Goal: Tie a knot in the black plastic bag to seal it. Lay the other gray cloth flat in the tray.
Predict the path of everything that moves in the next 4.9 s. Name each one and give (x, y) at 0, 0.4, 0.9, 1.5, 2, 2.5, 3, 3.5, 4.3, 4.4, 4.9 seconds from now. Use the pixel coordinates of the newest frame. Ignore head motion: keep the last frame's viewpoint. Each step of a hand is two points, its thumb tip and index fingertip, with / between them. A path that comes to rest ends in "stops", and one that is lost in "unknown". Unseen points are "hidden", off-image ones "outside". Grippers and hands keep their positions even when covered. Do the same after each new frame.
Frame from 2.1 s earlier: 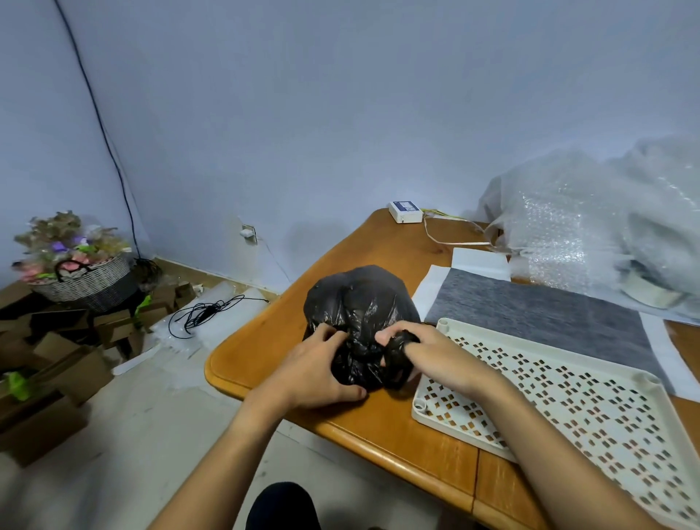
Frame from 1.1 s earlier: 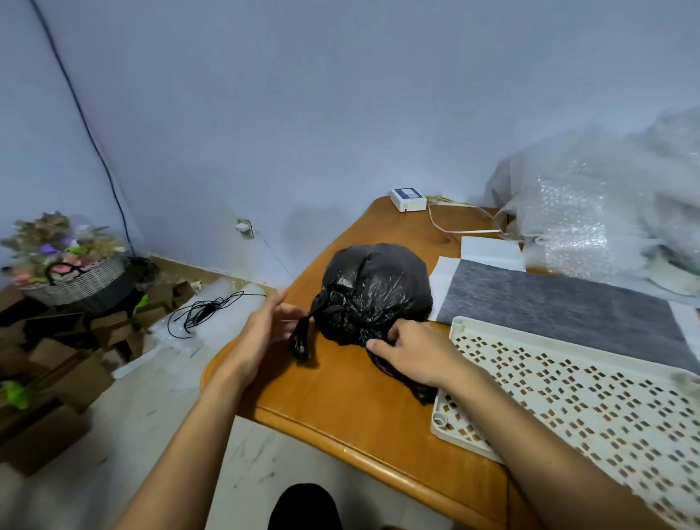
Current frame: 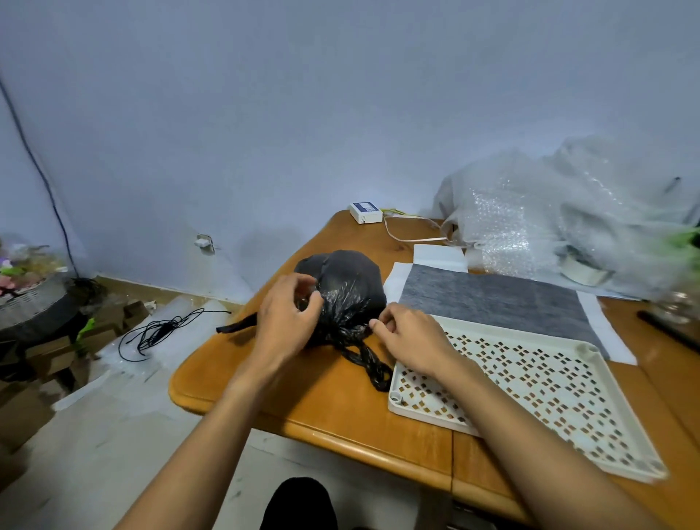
black plastic bag: (341, 297) (324, 297) stops
white perforated plastic tray: (512, 382) (512, 382) (497, 381) (494, 387) (493, 402) (507, 399) stops
gray cloth with white edges: (498, 304) (498, 304) (498, 304) (498, 304) (498, 304) (488, 315) (484, 313) (516, 306) stops
left hand: (316, 292)/(316, 282) (400, 313)/(401, 295) (447, 328)/(425, 306) (447, 341)/(423, 308) (503, 296)/(496, 295) (554, 280)/(532, 281) (553, 284)/(534, 286) (554, 256)/(556, 257) (572, 242)/(572, 246) (569, 241)/(573, 241) (562, 244)/(569, 247)
right hand: (369, 318)/(379, 323) (457, 325)/(454, 323) (543, 358)/(556, 327) (543, 363)/(557, 327) (554, 356)/(558, 340) (555, 335)/(558, 322) (552, 336)/(558, 316) (597, 321)/(601, 314) (619, 308)/(627, 306) (620, 315)/(632, 305) (601, 312)/(613, 312)

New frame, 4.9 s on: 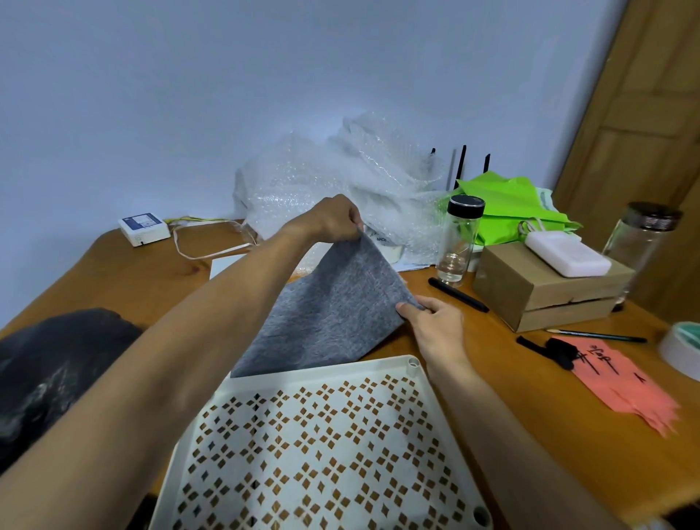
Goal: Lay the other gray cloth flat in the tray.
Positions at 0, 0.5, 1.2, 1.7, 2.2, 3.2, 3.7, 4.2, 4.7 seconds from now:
gray cloth with white edges: (325, 313) (335, 316) (325, 320) (327, 323) (325, 324) (312, 325) (311, 322) (317, 314) (321, 314)
left hand: (352, 234)/(359, 236) (370, 236)/(372, 217) (232, 337)/(218, 326) (224, 349)/(207, 362) (234, 360)/(195, 344) (229, 361)/(179, 352) (229, 358)/(214, 374) (243, 336)/(194, 334) (216, 335)/(214, 336)
right hand: (396, 301)/(406, 296) (410, 302)/(405, 303) (395, 285)/(409, 287) (401, 290)/(408, 278) (272, 297)/(275, 284) (263, 284)/(260, 280) (273, 274)/(275, 270) (272, 261)/(276, 263) (290, 248)/(276, 252)

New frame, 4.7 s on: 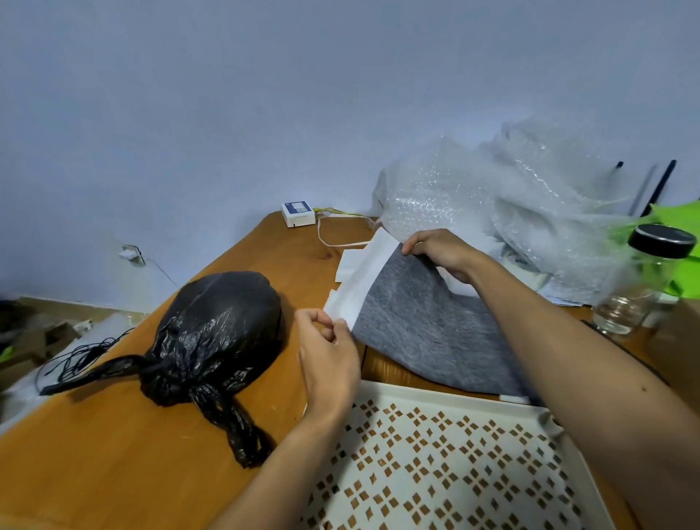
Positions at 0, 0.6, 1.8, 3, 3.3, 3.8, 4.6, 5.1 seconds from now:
gray cloth with white edges: (435, 326) (438, 331) (455, 326) (443, 335) (436, 338) (443, 334) (449, 306) (450, 391)
left hand: (336, 318)/(334, 318) (369, 329)/(351, 308) (393, 316)/(387, 343) (379, 322)/(365, 346) (375, 300)/(365, 313) (386, 299)/(384, 305) (376, 266)/(385, 274) (350, 361)/(362, 357)
right hand: (417, 253)/(403, 254) (425, 261)/(396, 262) (400, 249)/(403, 260) (364, 297)/(370, 279) (415, 276)/(419, 262) (514, 319)/(518, 331) (538, 288)/(526, 306) (567, 375)/(546, 392)

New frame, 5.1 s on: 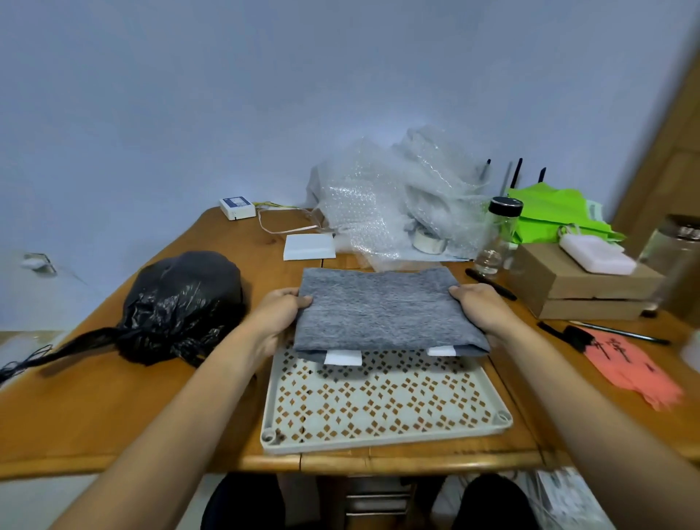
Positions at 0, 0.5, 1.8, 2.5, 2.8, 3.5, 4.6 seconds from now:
gray cloth with white edges: (383, 313) (377, 369) (353, 344) stops
left hand: (309, 303)/(318, 300) (296, 350)/(311, 343) (286, 348)/(291, 333) (282, 307)/(291, 303) (289, 306)/(297, 292) (320, 330)/(307, 312) (298, 359)/(297, 341)
right hand: (453, 288)/(443, 302) (447, 339)/(446, 356) (423, 333)/(414, 315) (415, 307)/(410, 300) (408, 306)/(408, 300) (386, 319)/(387, 307) (422, 369)/(408, 345)

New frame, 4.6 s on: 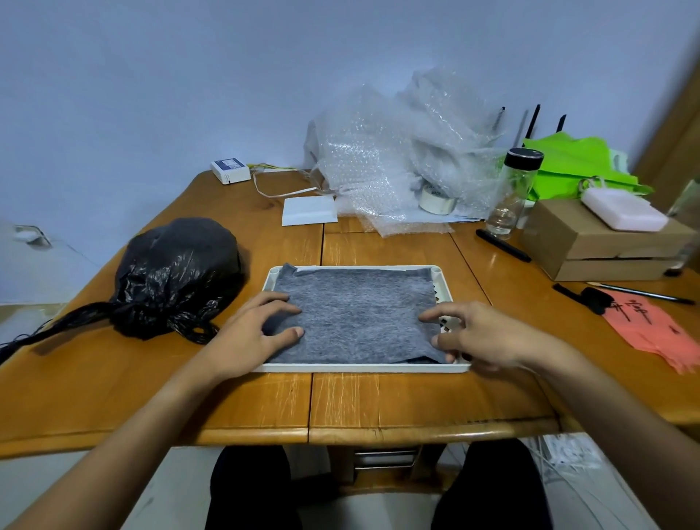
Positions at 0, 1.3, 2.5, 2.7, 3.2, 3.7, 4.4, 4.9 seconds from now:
left hand: (301, 330)/(300, 311) (338, 313)/(313, 276) (330, 297)/(298, 274) (328, 300)/(295, 275) (326, 290)/(321, 283) (345, 323)/(335, 348) (314, 312)/(297, 326) (352, 307)/(338, 283)
right hand: (432, 338)/(417, 313) (374, 314)/(395, 281) (367, 305)/(390, 277) (377, 304)/(411, 277) (380, 294)/(390, 283) (360, 323)/(370, 353) (395, 308)/(416, 326) (345, 317)/(349, 286)

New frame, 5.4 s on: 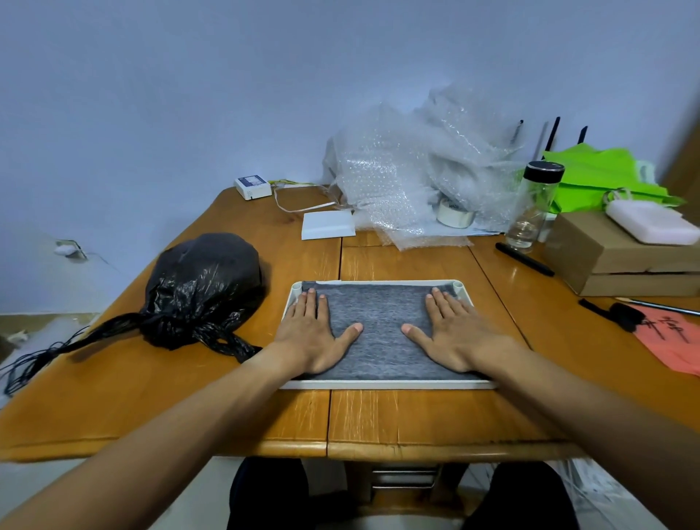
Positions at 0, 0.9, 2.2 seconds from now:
left hand: (360, 324)/(321, 292) (374, 338)/(373, 355) (313, 364)/(281, 316)
right hand: (405, 324)/(428, 292) (376, 336)/(380, 363) (439, 319)/(451, 302)

